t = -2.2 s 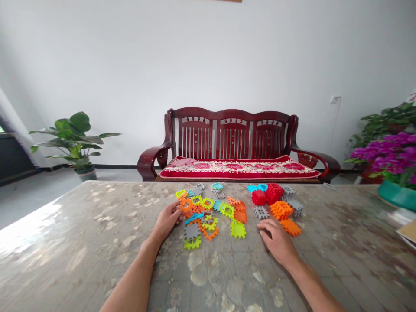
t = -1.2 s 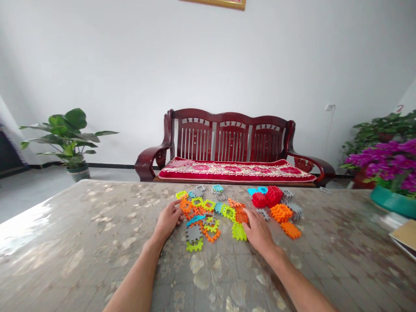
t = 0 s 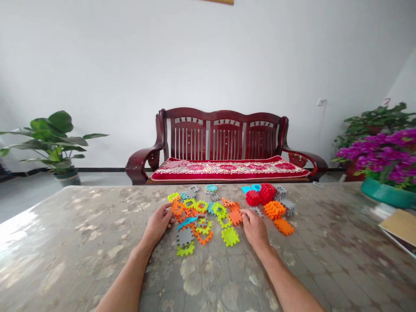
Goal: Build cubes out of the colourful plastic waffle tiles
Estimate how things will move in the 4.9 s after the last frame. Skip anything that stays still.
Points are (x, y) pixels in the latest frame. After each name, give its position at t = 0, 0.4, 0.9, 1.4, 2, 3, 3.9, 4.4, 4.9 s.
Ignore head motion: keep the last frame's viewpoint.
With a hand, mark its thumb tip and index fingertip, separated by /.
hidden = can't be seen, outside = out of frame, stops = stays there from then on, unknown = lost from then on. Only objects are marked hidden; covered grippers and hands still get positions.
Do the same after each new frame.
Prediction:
left hand: (173, 211)/(174, 205) (174, 211)/(174, 205) (174, 211)/(174, 205) (174, 211)/(174, 205) (171, 210)/(173, 205) (197, 227)/(199, 213) (190, 207)/(194, 204) (198, 189)/(191, 183) (196, 193)/(193, 189)
right hand: (245, 215)/(239, 211) (243, 217)/(236, 213) (235, 220)/(230, 216) (233, 223)/(230, 218) (232, 223)/(229, 218) (233, 224)/(228, 220) stops

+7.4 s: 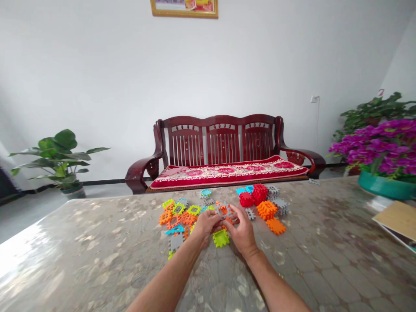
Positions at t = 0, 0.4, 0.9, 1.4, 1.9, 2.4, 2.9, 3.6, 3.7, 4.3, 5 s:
grey tile with square hole: (228, 216) (226, 217) (231, 210) (236, 209) (249, 199) (281, 188) (274, 186) (272, 190) stops
left hand: (226, 215)/(218, 217) (228, 216)/(221, 222) (147, 222)/(147, 216) (157, 222)/(157, 219) (158, 223)/(160, 220) (161, 223)/(163, 220) (160, 223)/(163, 220) (163, 223)/(166, 221) (164, 223)/(167, 221) (170, 223)/(175, 222) (170, 223)/(174, 222)
right hand: (226, 220)/(230, 206) (225, 221)/(227, 206) (230, 217)/(234, 204) (235, 215)/(239, 203) (249, 205)/(255, 196) (279, 191)/(287, 188) (273, 188)/(279, 185) (247, 203)/(242, 199) (234, 211)/(230, 205) (209, 216)/(206, 206) (200, 215)/(197, 208)

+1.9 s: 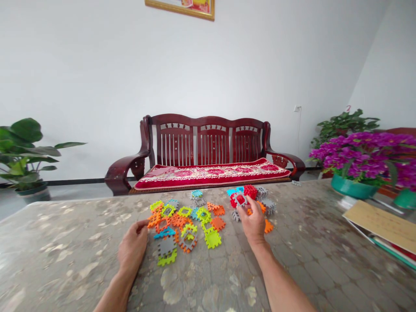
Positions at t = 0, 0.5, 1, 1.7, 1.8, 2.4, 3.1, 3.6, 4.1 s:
grey tile with square hole: (240, 200) (269, 190) (263, 188) (261, 191) stops
grey solid waffle tile: hidden hidden hidden hidden hidden hidden hidden (197, 205) (215, 210)
lime tile with square hole: (185, 211) (185, 211) (185, 211) (185, 211) (185, 211) (185, 211) (185, 211) (186, 203) (189, 207)
left hand: (146, 227)/(148, 223) (148, 226)/(150, 223) (148, 227)/(150, 224) (151, 226)/(154, 224) (152, 226)/(155, 224) (158, 226)/(163, 225) stops
right hand: (241, 206)/(247, 197) (267, 192)/(275, 190) (262, 190)/(267, 187) (238, 204)/(234, 200) (226, 212)/(222, 206) (200, 218)/(197, 207) (191, 217)/(187, 209) (197, 206)/(192, 201) (222, 207)/(219, 204)

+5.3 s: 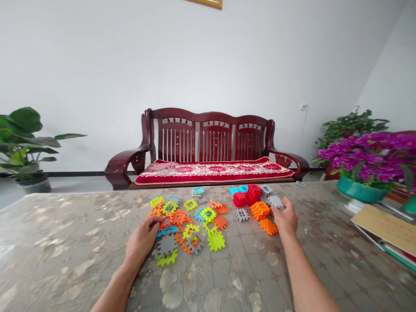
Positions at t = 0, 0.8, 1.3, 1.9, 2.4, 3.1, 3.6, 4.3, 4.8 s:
left hand: (158, 223)/(162, 221) (158, 223)/(161, 222) (158, 223)/(162, 222) (157, 224)/(163, 222) (151, 223)/(157, 217) (174, 214)/(172, 209) (203, 195)/(198, 189) (198, 195)/(201, 190) (197, 199)/(192, 192)

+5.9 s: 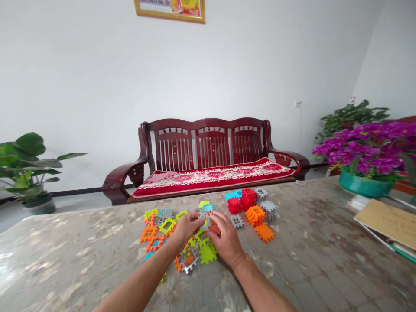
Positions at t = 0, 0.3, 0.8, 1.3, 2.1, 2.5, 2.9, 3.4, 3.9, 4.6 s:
grey open-frame waffle tile: (204, 218) (204, 223) (226, 209) (264, 191) (260, 192) stops
left hand: (210, 218)/(200, 224) (209, 224)/(201, 228) (144, 229)/(146, 222) (128, 239)/(129, 232) (132, 237)/(134, 231) (136, 236)/(139, 230) (144, 237)/(150, 232) (156, 238)/(161, 237) (159, 222)/(160, 215) (167, 279)/(175, 233)
right hand: (211, 231)/(208, 216) (209, 235)/(204, 220) (227, 215)/(228, 202) (263, 194)/(271, 186) (266, 193)/(268, 183) (225, 224)/(221, 214) (217, 237)/(212, 229) stops

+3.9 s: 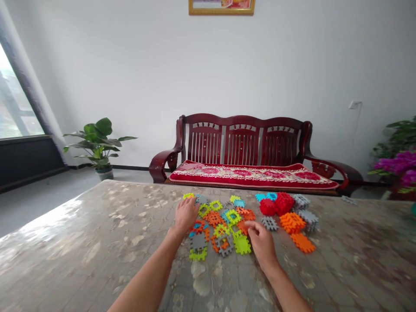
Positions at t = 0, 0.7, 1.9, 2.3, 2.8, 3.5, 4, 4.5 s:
grey solid waffle tile: (198, 241) (200, 240) (213, 231) (213, 231) (213, 231) (215, 232) hidden hidden
left hand: (197, 205)/(197, 199) (206, 254)/(211, 218) (197, 205)/(194, 198) (201, 207)/(200, 203) (222, 212)/(222, 203) (215, 244)/(224, 226) (207, 210)/(210, 207) (209, 204)/(207, 198)

